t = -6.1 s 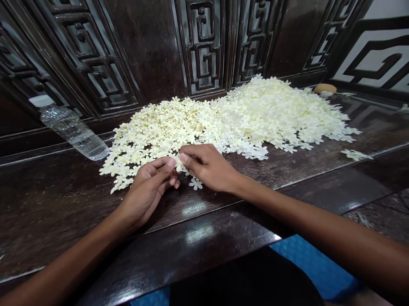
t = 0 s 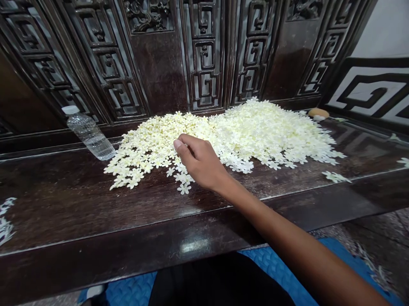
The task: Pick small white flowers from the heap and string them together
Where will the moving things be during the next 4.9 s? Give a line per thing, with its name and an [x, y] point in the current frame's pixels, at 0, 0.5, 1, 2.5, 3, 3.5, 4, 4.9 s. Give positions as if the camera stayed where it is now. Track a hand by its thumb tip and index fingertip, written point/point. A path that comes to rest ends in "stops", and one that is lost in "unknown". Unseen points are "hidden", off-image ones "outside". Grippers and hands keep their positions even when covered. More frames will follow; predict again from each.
right hand: [171, 140]/[186, 157] [166, 147]/[181, 159] [166, 155]/[169, 159] [171, 158]/[172, 162] [166, 159]/[174, 167] [169, 156]/[176, 165] [170, 159]/[173, 167] [169, 162]/[172, 166]

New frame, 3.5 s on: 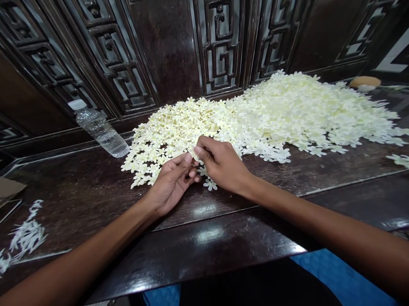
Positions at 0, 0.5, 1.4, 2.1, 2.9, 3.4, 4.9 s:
left hand: [194, 154]/[196, 162] [194, 155]/[193, 160] [192, 153]/[193, 163] [193, 155]/[197, 163] [196, 157]/[197, 162] [197, 159]/[191, 165] [196, 157]/[188, 168]
right hand: [194, 148]/[203, 159] [195, 152]/[198, 161] [195, 155]/[196, 159] [194, 152]/[196, 158] [195, 147]/[200, 156] [189, 149]/[202, 158] [190, 148]/[196, 152]

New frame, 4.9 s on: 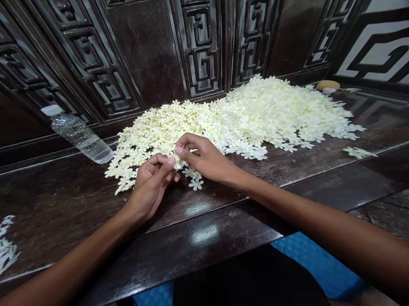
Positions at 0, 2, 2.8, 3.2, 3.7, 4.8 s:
left hand: [177, 159]/[171, 170] [169, 162]/[165, 166] [175, 156]/[165, 167] [172, 156]/[162, 166] [176, 158]/[173, 163] [175, 156]/[174, 161]
right hand: [170, 151]/[178, 154] [154, 204]/[131, 210] [174, 153]/[179, 154] [181, 145]/[184, 148] [180, 156]/[183, 157] [171, 150]/[182, 153]

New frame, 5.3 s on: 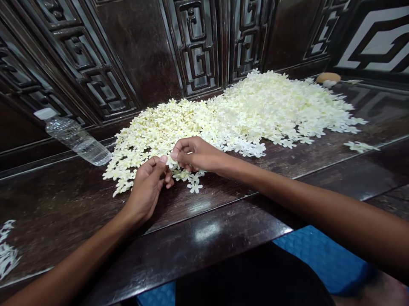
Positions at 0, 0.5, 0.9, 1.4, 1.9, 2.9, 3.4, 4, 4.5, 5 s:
left hand: [170, 157]/[167, 168] [168, 157]/[162, 167] [169, 156]/[162, 170] [171, 160]/[168, 163] [171, 157]/[168, 167] [166, 154]/[167, 163] [168, 158]/[162, 165] [129, 144]/[134, 159] [158, 155]/[157, 152] [166, 163]/[167, 164]
right hand: [166, 157]/[176, 159] [178, 144]/[185, 148] [166, 151]/[176, 160] [166, 151]/[180, 161] [161, 156]/[174, 161] [171, 145]/[180, 153] [177, 146]/[181, 157] [164, 190]/[155, 180] [215, 146]/[206, 152] [202, 137]/[195, 137]

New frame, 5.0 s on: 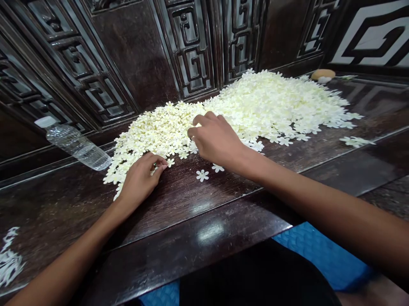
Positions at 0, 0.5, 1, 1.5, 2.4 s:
left hand: [164, 165]/[166, 166] [164, 158]/[164, 155] [170, 161]/[172, 154] [175, 165]/[175, 155] [145, 152]/[143, 141]
right hand: [199, 139]/[192, 139] [174, 155]/[174, 159] [176, 156]/[179, 161] [174, 159]/[177, 165] [173, 140]/[173, 158]

